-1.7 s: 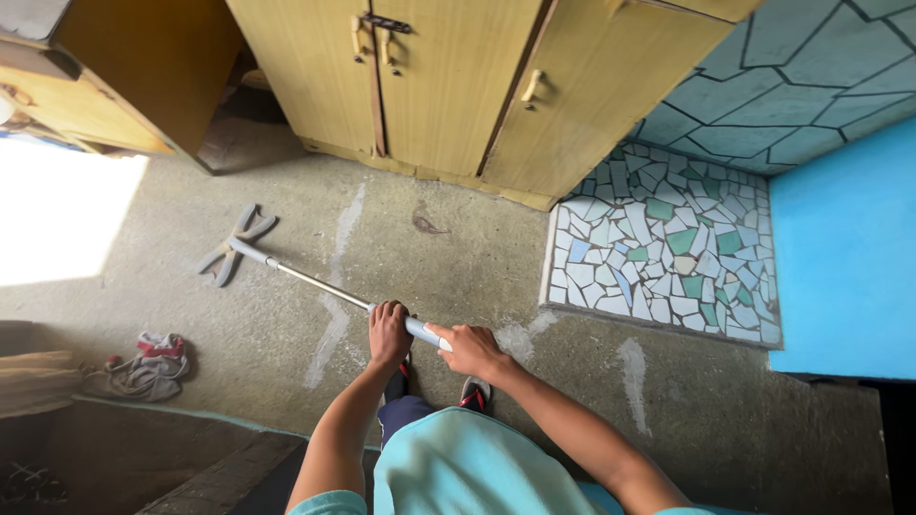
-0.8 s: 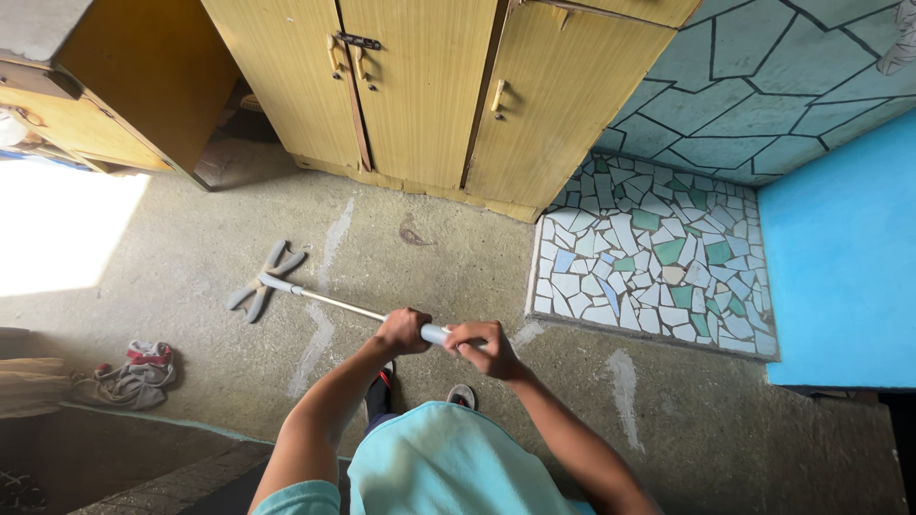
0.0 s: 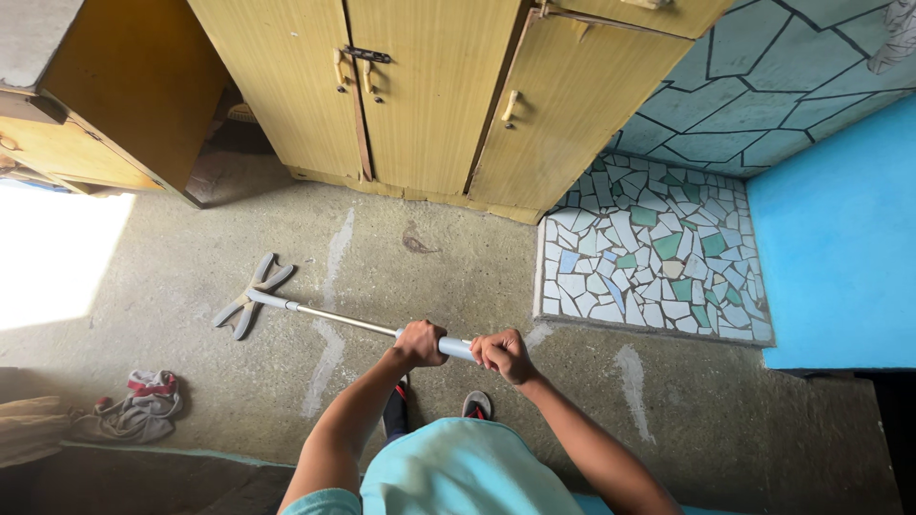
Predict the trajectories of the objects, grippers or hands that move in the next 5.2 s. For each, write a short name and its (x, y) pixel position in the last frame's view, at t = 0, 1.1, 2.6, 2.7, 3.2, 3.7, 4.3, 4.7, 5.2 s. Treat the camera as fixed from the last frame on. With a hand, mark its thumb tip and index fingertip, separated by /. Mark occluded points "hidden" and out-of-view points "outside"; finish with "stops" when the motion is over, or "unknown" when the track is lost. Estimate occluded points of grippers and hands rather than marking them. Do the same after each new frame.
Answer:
grey mop with X-shaped head: (351, 322) (258, 314) (340, 342) (338, 342) (319, 330) (235, 316) (184, 297) (261, 304) (339, 331)
left hand: (442, 350)/(441, 346) (362, 349)/(359, 342) (431, 377)/(430, 369) (430, 379)/(429, 370) (420, 357)/(419, 353) (349, 345)/(346, 339) (291, 318)/(288, 310) (371, 313)/(366, 303) (462, 359)/(461, 349)
right hand: (488, 351)/(494, 368) (385, 353)/(393, 367) (459, 370)/(461, 386) (458, 371)/(461, 386) (446, 351)/(446, 366) (350, 332)/(354, 350) (281, 311)/(285, 325) (378, 293)/(369, 298) (465, 328)/(464, 333)

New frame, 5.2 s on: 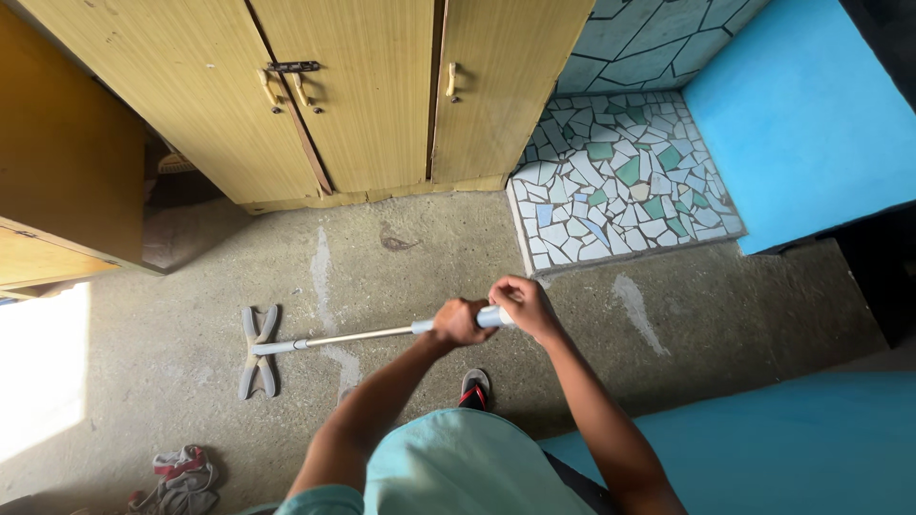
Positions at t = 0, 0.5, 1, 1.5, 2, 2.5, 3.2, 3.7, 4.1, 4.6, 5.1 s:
grey mop with X-shaped head: (372, 335) (346, 333) (255, 350) (191, 364) (195, 356) (275, 323) (374, 288) (316, 296) (245, 325) (222, 344) (336, 344)
left hand: (492, 325)/(487, 317) (462, 328)/(461, 312) (362, 354)/(358, 349) (292, 365)/(278, 353) (283, 356)/(250, 338) (348, 314)/(340, 292) (444, 293)/(435, 284) (399, 294)/(393, 289) (338, 319)/(334, 315) (314, 348)/(313, 339) (423, 349)/(412, 341)
right hand: (489, 295)/(490, 300) (468, 304)/(467, 303) (379, 352)/(381, 339) (305, 363)/(310, 348) (297, 361)/(302, 346) (377, 308)/(382, 294) (491, 248)/(496, 257) (440, 251)/(442, 267) (364, 285)/(371, 302) (339, 327)/(345, 341) (477, 308)/(469, 325)

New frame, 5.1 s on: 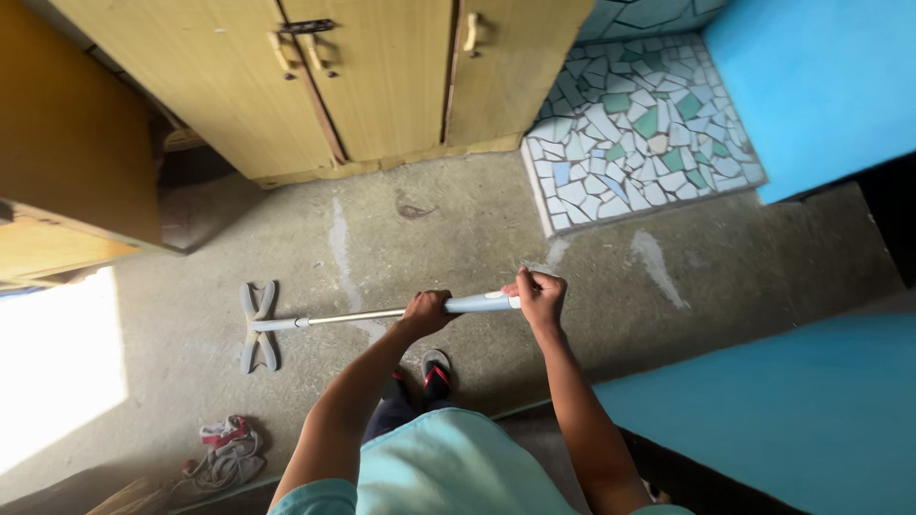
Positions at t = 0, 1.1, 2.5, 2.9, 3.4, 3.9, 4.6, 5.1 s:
grey mop with X-shaped head: (378, 313) (250, 342) (245, 291) (328, 222) (295, 228) (362, 258) (318, 332) (324, 320)
left hand: (460, 313)/(448, 306) (350, 336)/(335, 316) (303, 263)/(294, 257) (351, 209)/(335, 202) (275, 197)/(264, 193) (285, 268)/(270, 253) (174, 413)/(167, 416) (190, 385)/(187, 387)
right hand: (521, 270)/(513, 288) (377, 306)/(386, 323) (296, 321)/(300, 307) (295, 240)/(287, 242) (303, 236)/(308, 233) (381, 243)/(393, 251) (291, 354)/(296, 352) (294, 346)/(298, 345)

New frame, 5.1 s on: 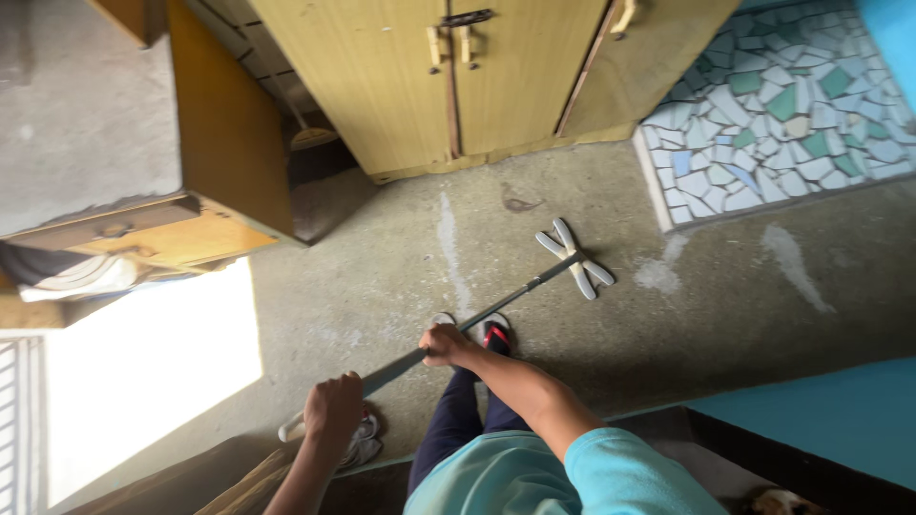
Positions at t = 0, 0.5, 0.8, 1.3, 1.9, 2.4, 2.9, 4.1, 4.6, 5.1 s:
grey mop with X-shaped head: (461, 328) (525, 284) (529, 295) (464, 307) (515, 274) (514, 284) (485, 325) (495, 305) (544, 269) (530, 274)
left hand: (350, 392)/(348, 394) (435, 337)/(433, 333) (442, 351)/(430, 345) (382, 383)/(355, 384) (457, 334)/(434, 334) (452, 348)/(429, 347) (399, 374)/(392, 374) (401, 348)/(394, 367) (462, 307)/(449, 317) (430, 309)/(418, 318)
right hand: (429, 353)/(433, 352) (488, 301)/(496, 302) (490, 310)/(496, 310) (430, 337)/(434, 333) (493, 298)/(496, 284) (487, 312)/(483, 303) (456, 357)/(452, 341) (473, 329)/(461, 323) (520, 299)/(506, 277) (479, 300)/(484, 288)

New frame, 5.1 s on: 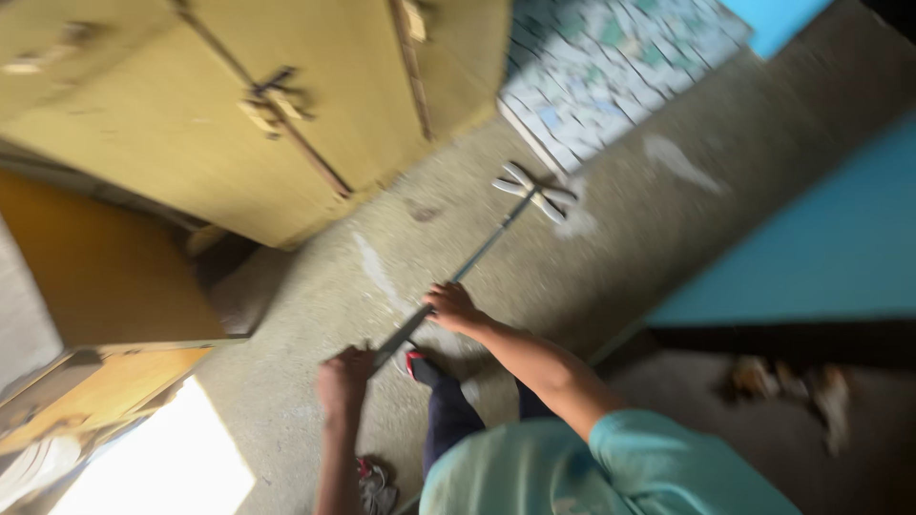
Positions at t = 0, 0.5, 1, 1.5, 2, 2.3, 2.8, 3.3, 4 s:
grey mop with X-shaped head: (458, 276) (509, 296) (637, 255) (629, 234) (546, 272) (532, 300) (536, 283) (610, 231) (689, 183)
left hand: (369, 343)/(363, 356) (407, 344)/(398, 355) (572, 308)/(559, 296) (570, 284)/(553, 273) (458, 311)/(438, 306) (445, 355)/(429, 346) (466, 331)/(449, 320) (540, 301)/(519, 300) (644, 236)/(625, 240)
right hand: (426, 318)/(426, 305) (469, 331)/(471, 319) (600, 282)/(594, 271) (591, 261)/(594, 249) (498, 307)/(502, 305) (482, 359)/(483, 351) (484, 326)/(494, 322) (557, 281)/(563, 281) (651, 221)/(648, 215)

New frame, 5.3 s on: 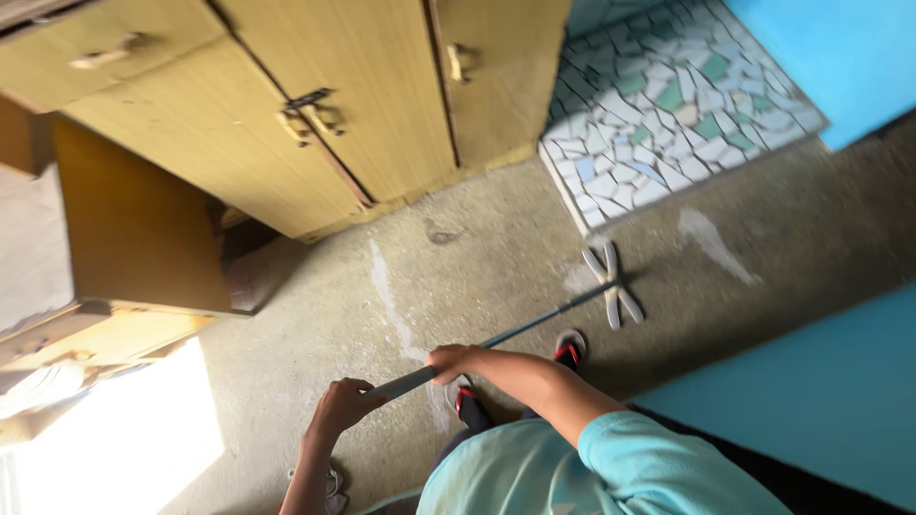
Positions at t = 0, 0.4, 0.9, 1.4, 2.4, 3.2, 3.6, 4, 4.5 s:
grey mop with X-shaped head: (491, 342) (542, 302) (664, 254) (665, 248) (507, 336) (648, 259) (713, 219) (684, 228) (575, 283)
left hand: (385, 400)/(372, 393) (448, 351)/(442, 352) (595, 286)/(575, 288) (594, 279)/(570, 279) (403, 396)/(390, 406) (574, 309)/(552, 321) (647, 262)/(627, 256) (615, 265)/(595, 264) (487, 332)/(476, 326)
right hand: (432, 383)/(435, 381) (487, 336)/(489, 334) (660, 278)/(679, 268) (633, 251)/(653, 258) (487, 368)/(465, 350) (606, 292)/(612, 273) (672, 243)/(680, 229) (640, 249)/(647, 233) (524, 310)/(526, 313)

